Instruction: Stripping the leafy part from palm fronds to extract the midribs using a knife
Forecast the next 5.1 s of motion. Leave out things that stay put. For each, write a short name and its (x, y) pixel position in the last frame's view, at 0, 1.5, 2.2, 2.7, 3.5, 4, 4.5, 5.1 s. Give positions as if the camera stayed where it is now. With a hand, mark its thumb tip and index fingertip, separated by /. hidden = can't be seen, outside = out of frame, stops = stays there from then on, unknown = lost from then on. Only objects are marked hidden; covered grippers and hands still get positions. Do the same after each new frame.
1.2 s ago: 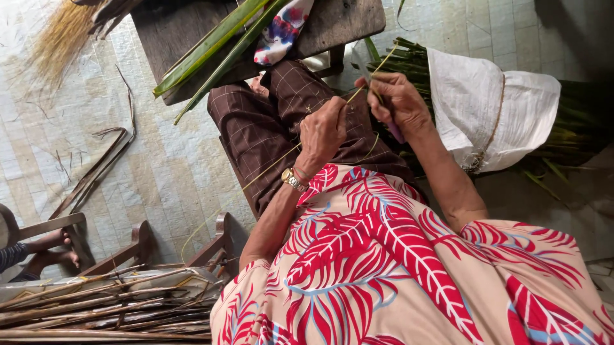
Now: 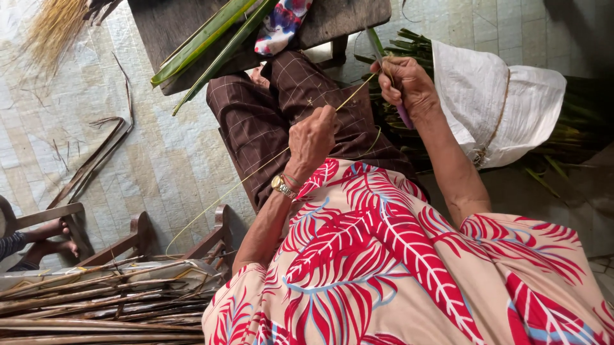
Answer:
knife with purple handle: (391, 82) (409, 85) (372, 55) (345, 96) (384, 84) (346, 89) (375, 64) (419, 43)
thin palm leaf midrib: (286, 149) (297, 77) (335, 78) (340, 80) (333, 89) (333, 84) (337, 85) (330, 83)
left hand: (332, 118)/(328, 118) (325, 88)/(317, 72) (316, 99)/(318, 95) (328, 98)/(329, 95) (312, 115)/(314, 118) (314, 111)/(314, 107) (291, 133)/(288, 132) (264, 140)/(263, 137)
right hand: (385, 63)/(375, 69) (405, 74)/(401, 71) (366, 45)/(359, 37) (338, 88)/(337, 87) (371, 50)/(363, 43) (342, 80)/(334, 79) (374, 54)/(360, 48) (420, 17)/(409, 11)

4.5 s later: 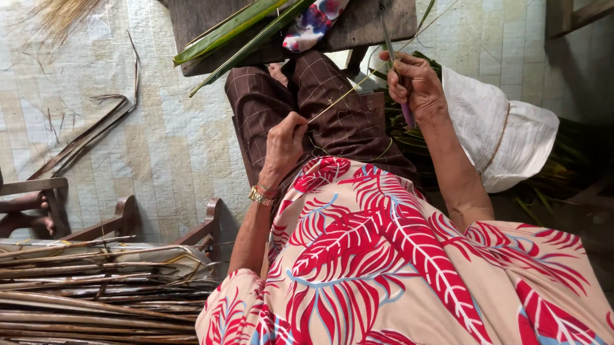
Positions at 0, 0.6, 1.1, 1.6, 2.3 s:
knife with purple handle: (396, 72) (438, 58) (354, 106) (393, 85) (396, 80)
left hand: (306, 128)/(303, 126) (277, 131)/(276, 128) (331, 106)/(334, 104) (309, 133)/(314, 131) (317, 122)/(319, 121)
right hand: (397, 62)/(383, 54) (442, 34)/(433, 28) (350, 100)/(346, 94) (391, 71)/(379, 63) (396, 66)/(385, 57)

